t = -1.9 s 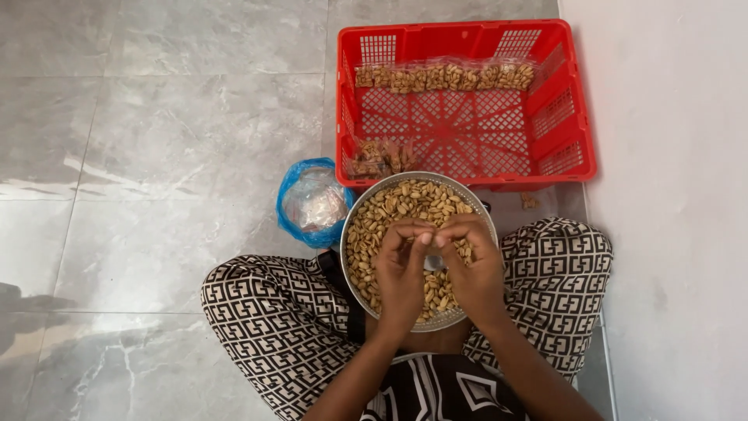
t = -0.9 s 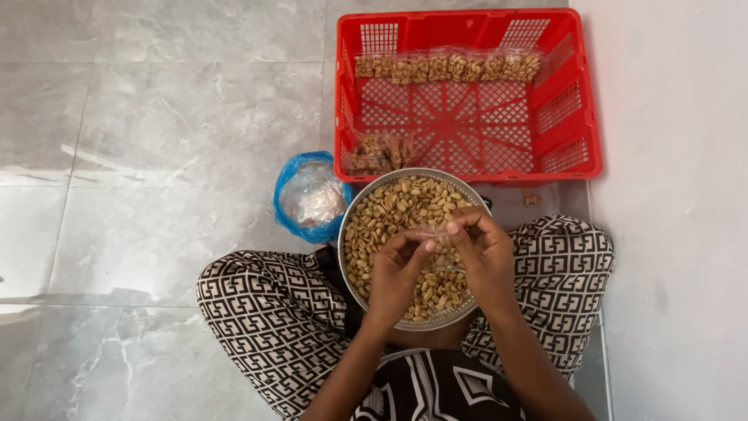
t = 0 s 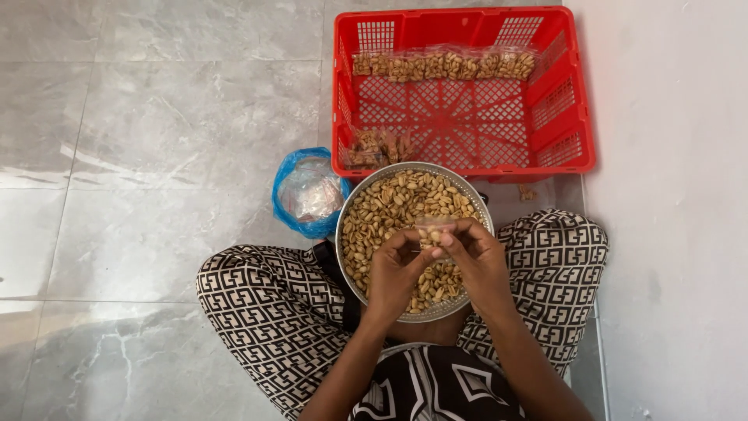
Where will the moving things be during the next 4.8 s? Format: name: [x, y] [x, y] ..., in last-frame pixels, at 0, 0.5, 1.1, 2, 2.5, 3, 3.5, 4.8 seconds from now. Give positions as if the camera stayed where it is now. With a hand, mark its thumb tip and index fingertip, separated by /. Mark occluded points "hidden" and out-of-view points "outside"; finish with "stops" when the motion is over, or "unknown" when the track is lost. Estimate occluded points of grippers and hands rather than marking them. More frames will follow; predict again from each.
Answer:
left hand: [440, 249]/[434, 239] [438, 247]/[432, 237] [450, 254]/[439, 242] [433, 240]/[425, 230] [430, 241]/[421, 226] [427, 240]/[414, 218] [431, 240]/[420, 215] [428, 242]/[422, 221]
right hand: [445, 233]/[439, 234] [430, 240]/[428, 228] [442, 233]/[434, 234] [440, 230]/[434, 227] [433, 235]/[430, 235] [428, 243]/[428, 242] [425, 242]/[425, 242] [438, 226]/[437, 226]

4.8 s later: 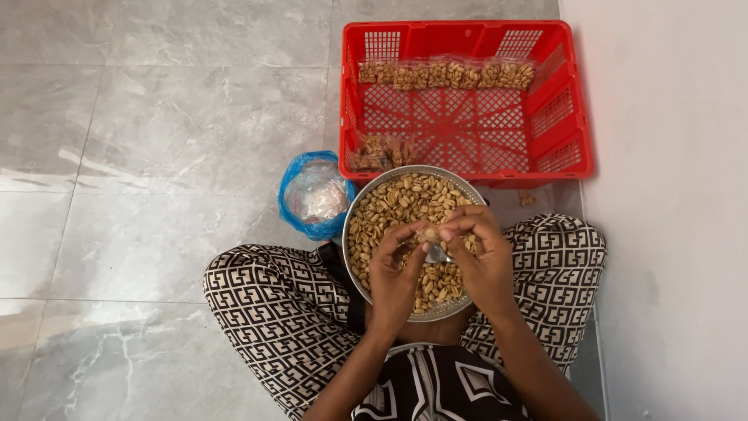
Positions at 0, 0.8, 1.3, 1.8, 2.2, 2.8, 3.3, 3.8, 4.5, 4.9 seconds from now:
small clear zip bag of peanuts: [432, 234] [434, 225] [430, 233] [428, 235] [436, 236] [440, 234] [431, 237] [434, 240] [429, 242] [419, 241]
left hand: [433, 242]/[427, 221] [441, 247]/[432, 225] [427, 239]/[425, 230] [419, 238]/[421, 230] [430, 245]/[421, 237] [435, 247]/[431, 236] [420, 242]/[424, 244] [422, 245]/[428, 247] [418, 242]/[419, 242] [433, 246]/[431, 241]
right hand: [443, 227]/[441, 227] [424, 240]/[430, 218] [436, 238]/[430, 230] [423, 252]/[425, 241] [431, 240]/[429, 233] [438, 239]/[435, 237] [425, 245]/[420, 234] [433, 241]/[425, 244] [447, 231]/[430, 238] [431, 240]/[427, 237]

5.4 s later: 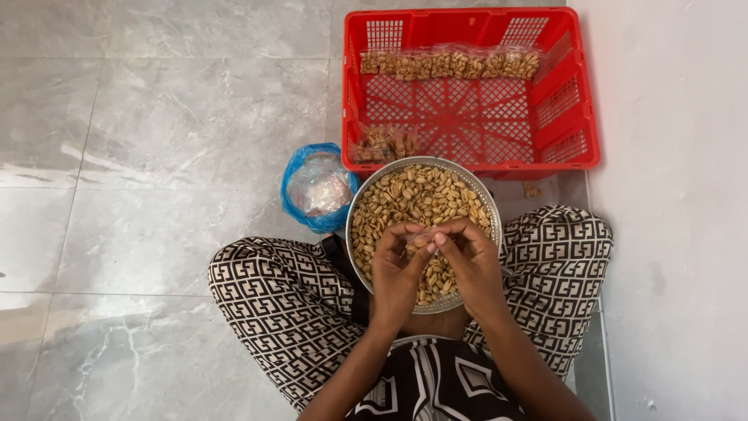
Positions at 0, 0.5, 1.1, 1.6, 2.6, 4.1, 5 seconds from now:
small clear zip bag of peanuts: [422, 240] [426, 240] [427, 240] [426, 234] [425, 224] [430, 225] [426, 235]
left hand: [437, 244]/[423, 228] [432, 240]/[432, 237] [420, 238]/[422, 233] [440, 244]/[431, 218] [430, 240]/[418, 220] [423, 236]/[412, 211] [426, 241]/[419, 221]

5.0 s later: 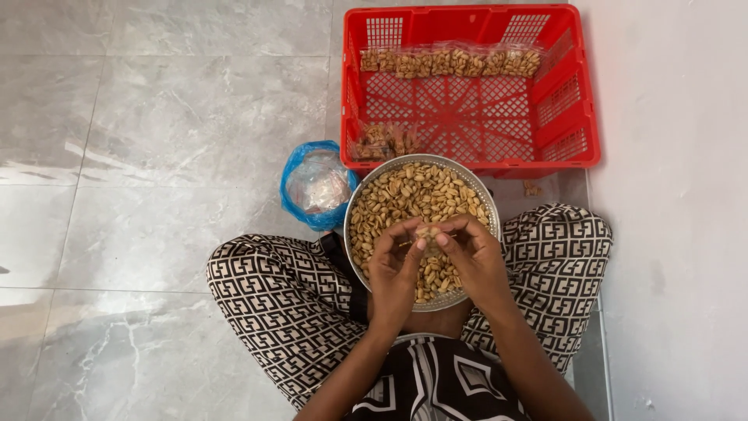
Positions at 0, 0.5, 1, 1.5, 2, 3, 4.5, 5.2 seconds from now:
small clear zip bag of peanuts: [429, 233] [431, 240] [429, 242] [428, 245] [423, 248] [422, 248] [415, 230] [421, 247]
left hand: [428, 239]/[422, 219] [426, 236]/[427, 236] [412, 234]/[418, 233] [421, 234]/[426, 237] [408, 237]/[424, 242] [411, 239]/[426, 242] [399, 231]/[417, 217] [417, 237]/[424, 239]
right hand: [435, 233]/[433, 229] [438, 233]/[435, 236] [442, 228]/[438, 235] [437, 233]/[433, 238] [437, 231]/[430, 246] [430, 232]/[429, 247] [410, 246]/[425, 226] [426, 236]/[422, 238]

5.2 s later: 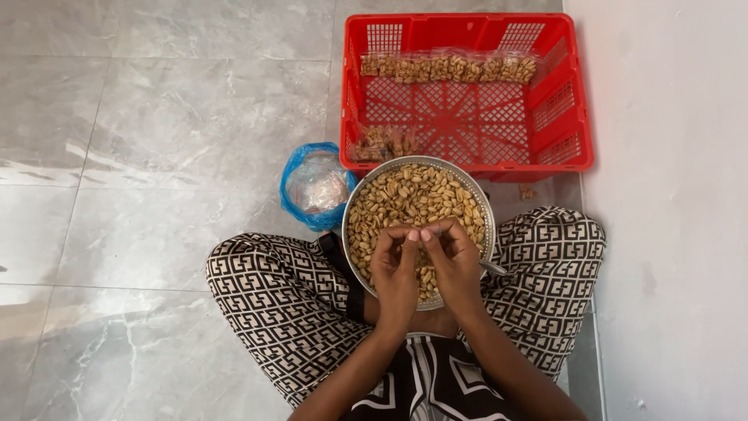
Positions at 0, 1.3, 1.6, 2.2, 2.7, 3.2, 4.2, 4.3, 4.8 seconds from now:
small clear zip bag of peanuts: [420, 243] [425, 237] [419, 233] [425, 236] [424, 241] [425, 242] [435, 237] [432, 232] [437, 239]
left hand: [415, 234]/[422, 235] [420, 225]/[416, 230] [408, 219]/[407, 222] [421, 221]/[419, 212] [419, 220]/[418, 226] [421, 221]/[420, 226] [429, 217]/[435, 211] [416, 208]/[419, 201] [425, 222]/[425, 229]
right hand: [425, 232]/[420, 234] [412, 259]/[399, 268] [413, 260]/[402, 243] [421, 245]/[404, 237] [416, 255]/[398, 256] [409, 262]/[400, 278] [416, 259]/[421, 220] [416, 245]/[414, 215] [417, 249]/[401, 237]

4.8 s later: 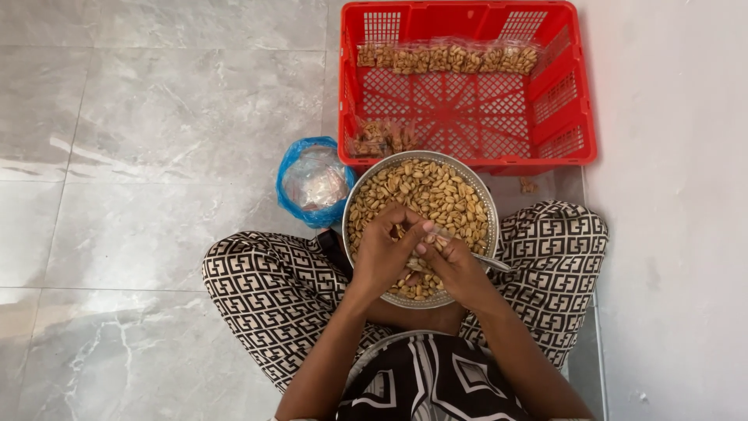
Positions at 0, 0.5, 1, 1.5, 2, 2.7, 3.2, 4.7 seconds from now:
small clear zip bag of peanuts: [438, 237] [430, 240] [430, 231] [428, 226] [426, 228] [432, 232] [431, 233] [427, 244]
left hand: [426, 220]/[426, 228] [425, 222]/[423, 226] [422, 217]/[426, 222] [438, 237]/[432, 225] [435, 235]/[431, 224] [442, 240]/[435, 233] [435, 239]/[433, 231] [409, 231]/[424, 238]
right hand: [418, 247]/[401, 235] [400, 250]/[418, 285] [434, 234]/[432, 234] [439, 234]/[440, 234] [440, 230]/[438, 230] [440, 227]/[438, 232] [446, 224]/[437, 231] [441, 224]/[426, 233]

